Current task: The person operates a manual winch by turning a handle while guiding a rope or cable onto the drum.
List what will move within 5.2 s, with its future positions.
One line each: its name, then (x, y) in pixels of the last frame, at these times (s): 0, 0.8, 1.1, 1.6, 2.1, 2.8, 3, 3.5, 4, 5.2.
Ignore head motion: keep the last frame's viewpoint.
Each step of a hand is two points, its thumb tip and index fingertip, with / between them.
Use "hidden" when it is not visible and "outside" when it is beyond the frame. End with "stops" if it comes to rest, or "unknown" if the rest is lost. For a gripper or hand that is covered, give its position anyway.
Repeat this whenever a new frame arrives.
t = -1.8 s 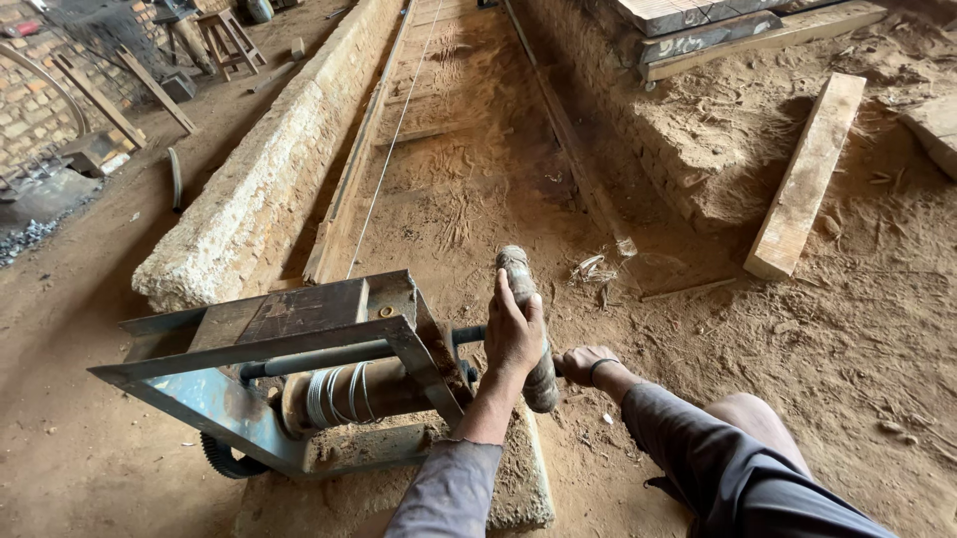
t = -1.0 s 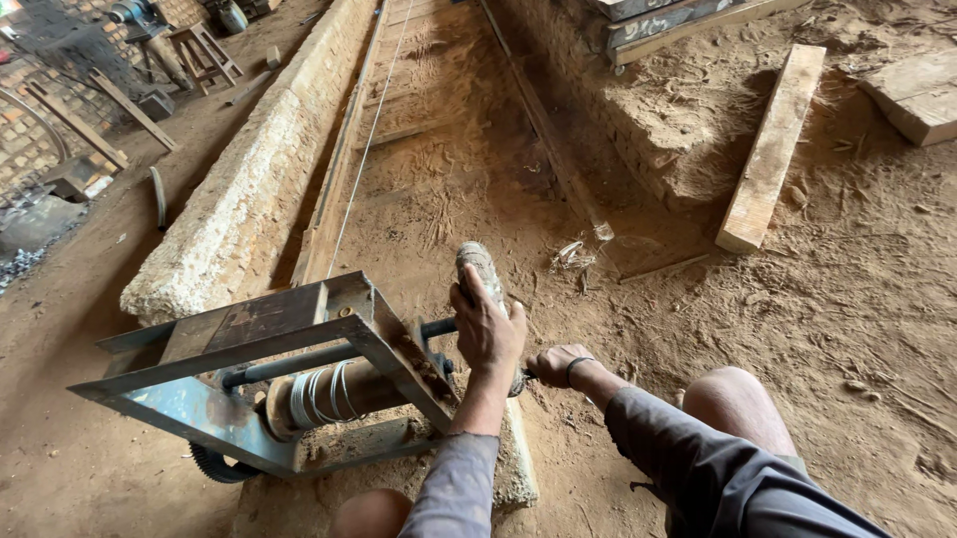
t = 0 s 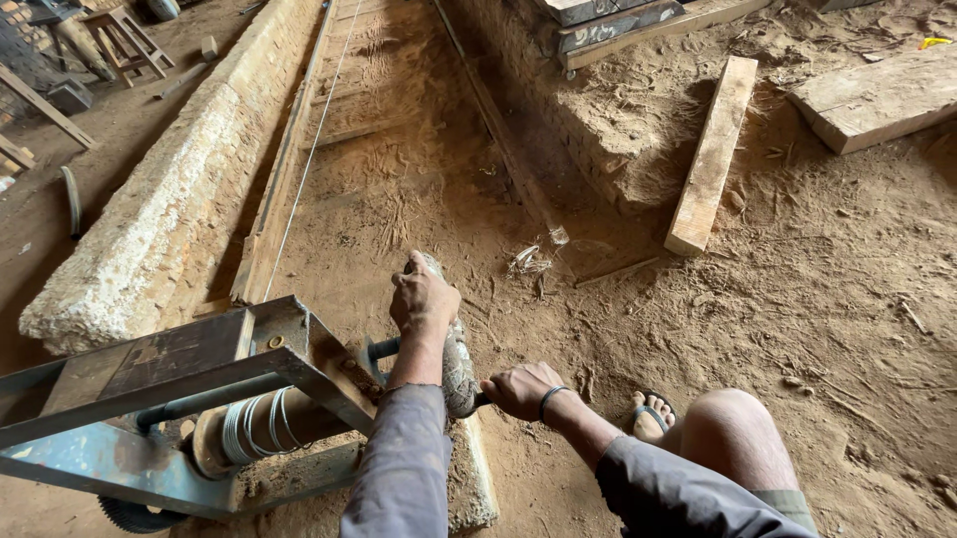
cloth-wrapped winch handwheel with crank handle: (447, 341) (448, 341) (452, 339) (458, 339) (464, 343) (466, 341) (461, 338) (450, 339) (435, 343) (437, 337)
left hand: (435, 298)/(406, 251) (437, 279)/(416, 261) (438, 277)/(422, 274) (453, 281)/(443, 286) (460, 277)/(450, 283) (464, 273)/(455, 279) (461, 258)/(454, 265) (446, 289)/(433, 271) (451, 386)/(412, 329) (465, 398)/(417, 343)
right hand: (486, 384)/(510, 403) (484, 397)/(497, 395) (484, 396)/(493, 386) (480, 367)/(492, 360) (486, 337)/(504, 350) (480, 309)/(500, 319) (479, 304)/(499, 313) (466, 286)/(487, 298) (453, 268)/(472, 276) (446, 236)/(465, 243)

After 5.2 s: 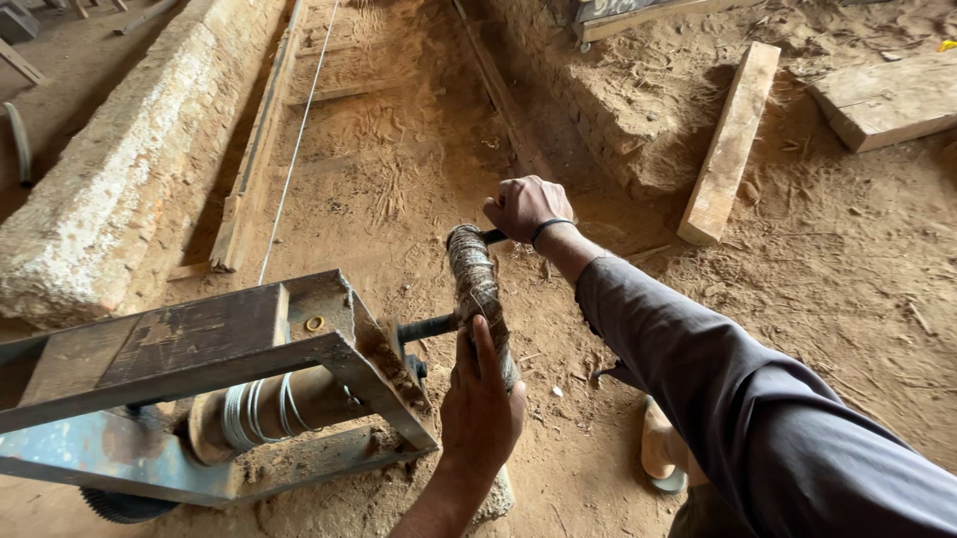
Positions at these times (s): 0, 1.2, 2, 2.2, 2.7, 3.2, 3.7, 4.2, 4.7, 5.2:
cloth-wrapped winch handwheel with crank handle: (481, 314) (487, 302) (495, 328) (492, 331) (489, 333) (487, 331) (482, 328) (478, 324) stops
left hand: (515, 380)/(472, 320) (535, 336)/(488, 293) (511, 284)/(479, 236) (506, 278)/(472, 230) (505, 259)/(481, 228) (493, 253)/(481, 228) (485, 232)/(465, 217) (485, 284)/(446, 257) (509, 323)/(462, 288) (515, 316)/(461, 268)
right hand: (489, 203)/(507, 211) (492, 211)/(508, 218) (498, 246)/(515, 254) (495, 252)/(519, 268) (502, 279)/(514, 288) (497, 280)/(520, 299) (497, 300)/(519, 314) (503, 324)/(518, 335) (516, 352)/(528, 360) (511, 366)/(542, 390)

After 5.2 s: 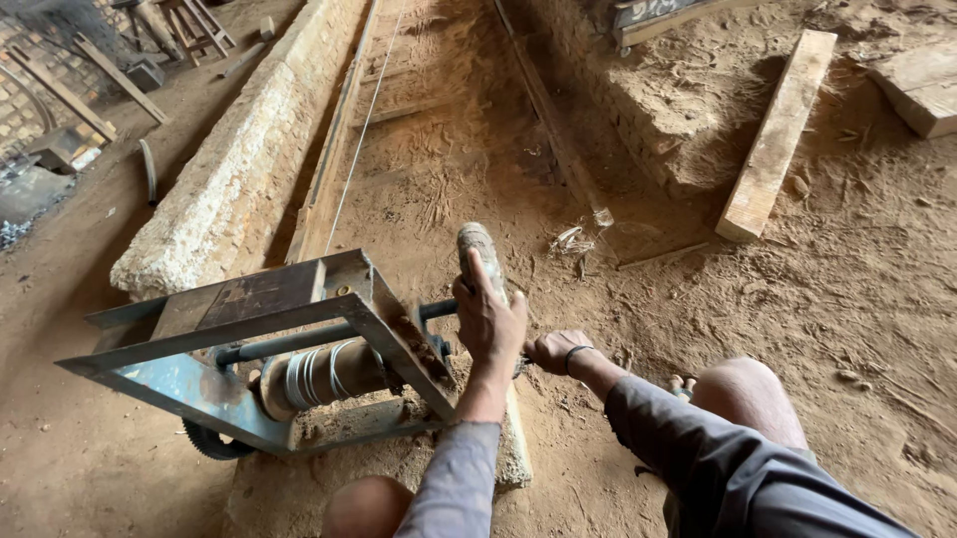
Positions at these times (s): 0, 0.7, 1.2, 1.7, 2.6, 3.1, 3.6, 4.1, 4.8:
left hand: (516, 292)/(468, 249) (471, 263)/(447, 220) (470, 241)/(452, 225) (488, 251)/(473, 246) (492, 219)/(481, 220) (499, 314)/(463, 289) (522, 343)/(495, 333) (521, 350)/(489, 325) (515, 355)/(481, 319)
right hand: (524, 346)/(553, 369) (516, 358)/(538, 363) (518, 365)/(530, 355) (514, 328)/(536, 337) (521, 278)/(547, 291) (513, 263)/(538, 284) (513, 232)/(540, 248) (507, 218)/(532, 229) (502, 209)/(525, 217)

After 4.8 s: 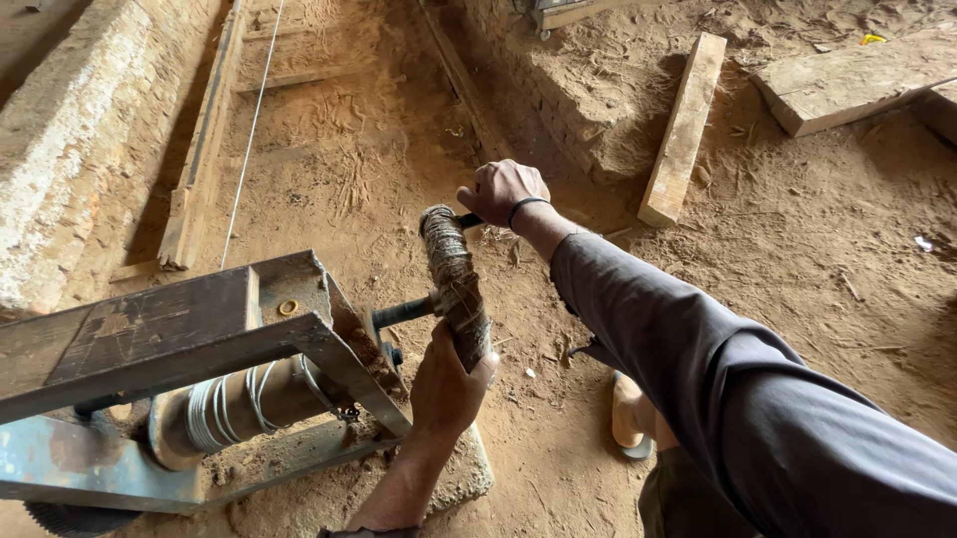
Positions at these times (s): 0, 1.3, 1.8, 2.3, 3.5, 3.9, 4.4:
left hand: (490, 359)/(446, 320) (498, 339)/(443, 298) (517, 329)/(457, 279) (487, 292)/(434, 242) (460, 237)/(423, 212) (463, 251)/(423, 217) (454, 264)/(414, 227)
right hand: (462, 193)/(487, 202) (455, 201)/(476, 208) (457, 214)/(477, 220) (455, 237)/(476, 242) (472, 288)/(491, 308) (476, 296)/(499, 314) (479, 306)/(501, 323)

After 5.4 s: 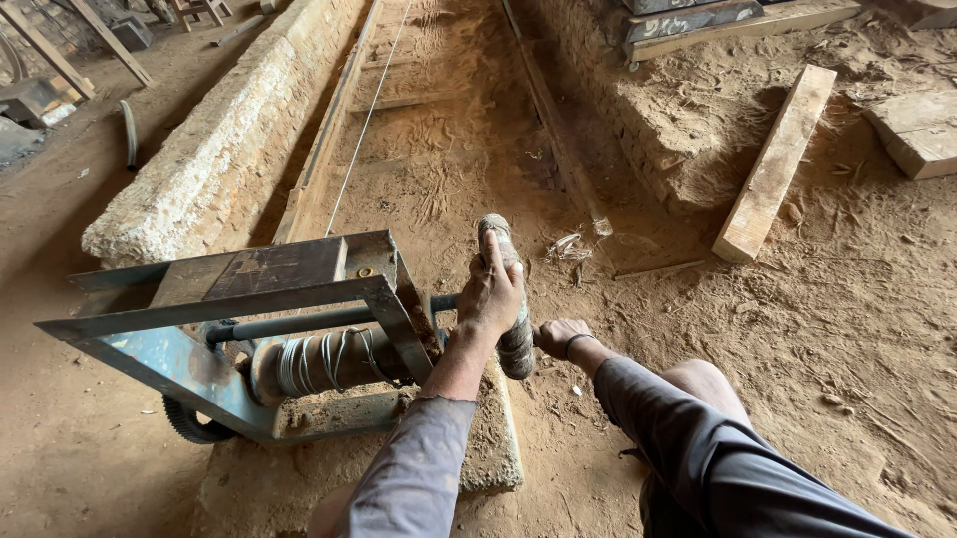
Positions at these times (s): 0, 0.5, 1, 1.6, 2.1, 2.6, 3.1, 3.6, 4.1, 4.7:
left hand: (510, 264)/(482, 230) (516, 262)/(485, 228) (537, 277)/(485, 231) (505, 259)/(480, 213) (508, 245)/(492, 243) (508, 246)/(499, 250) (514, 244)/(503, 247) (508, 228)/(503, 235) (507, 311)/(478, 269) (509, 350)/(473, 285)
right hand: (528, 327)/(555, 348) (535, 338)/(560, 361) (533, 347)/(562, 370) (534, 353)/(554, 369) (544, 367)/(552, 355) (545, 346)/(554, 340) (539, 319)/(565, 316) (525, 295)/(562, 295) (513, 265)/(547, 266) (510, 244)/(539, 240)

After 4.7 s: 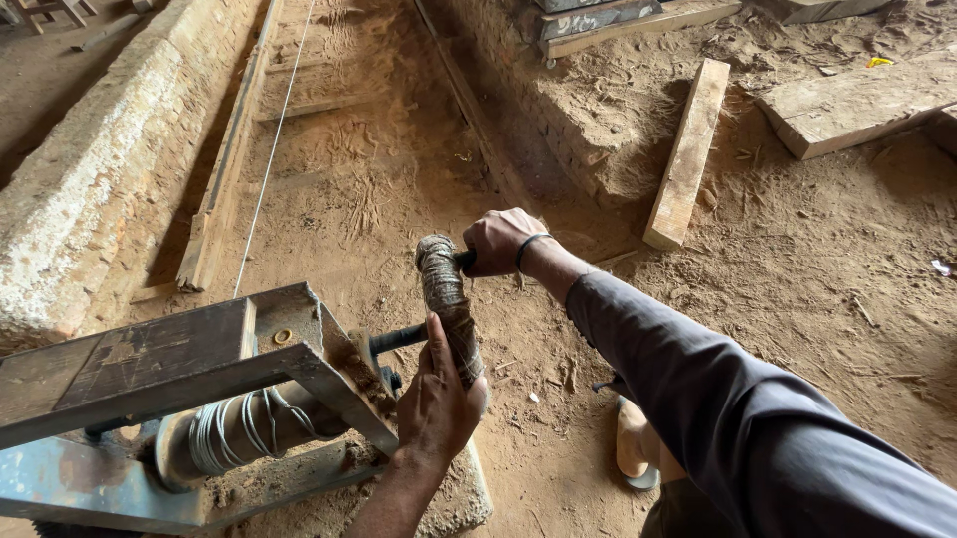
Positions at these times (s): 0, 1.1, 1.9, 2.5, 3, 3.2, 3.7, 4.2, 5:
cloth-wrapped winch handwheel with crank handle: (452, 320) (456, 317) (469, 327) (471, 334) (463, 330) (462, 327) (458, 326) (454, 319) (458, 327)
left hand: (469, 381)/(421, 317) (507, 384)/(434, 320) (509, 343)/(439, 280) (502, 328)/(435, 268) (487, 329)/(425, 278) (483, 325)/(421, 274) (467, 320)/(423, 280) (494, 333)/(439, 287) (454, 292)/(416, 243)
right hand: (456, 263)/(486, 254) (457, 255)/(478, 244) (477, 272)/(492, 270) (483, 304)/(498, 303) (484, 326)/(497, 326) (487, 333)/(498, 332) (498, 368)/(511, 367) (505, 396)/(521, 389) (506, 391)/(517, 386)

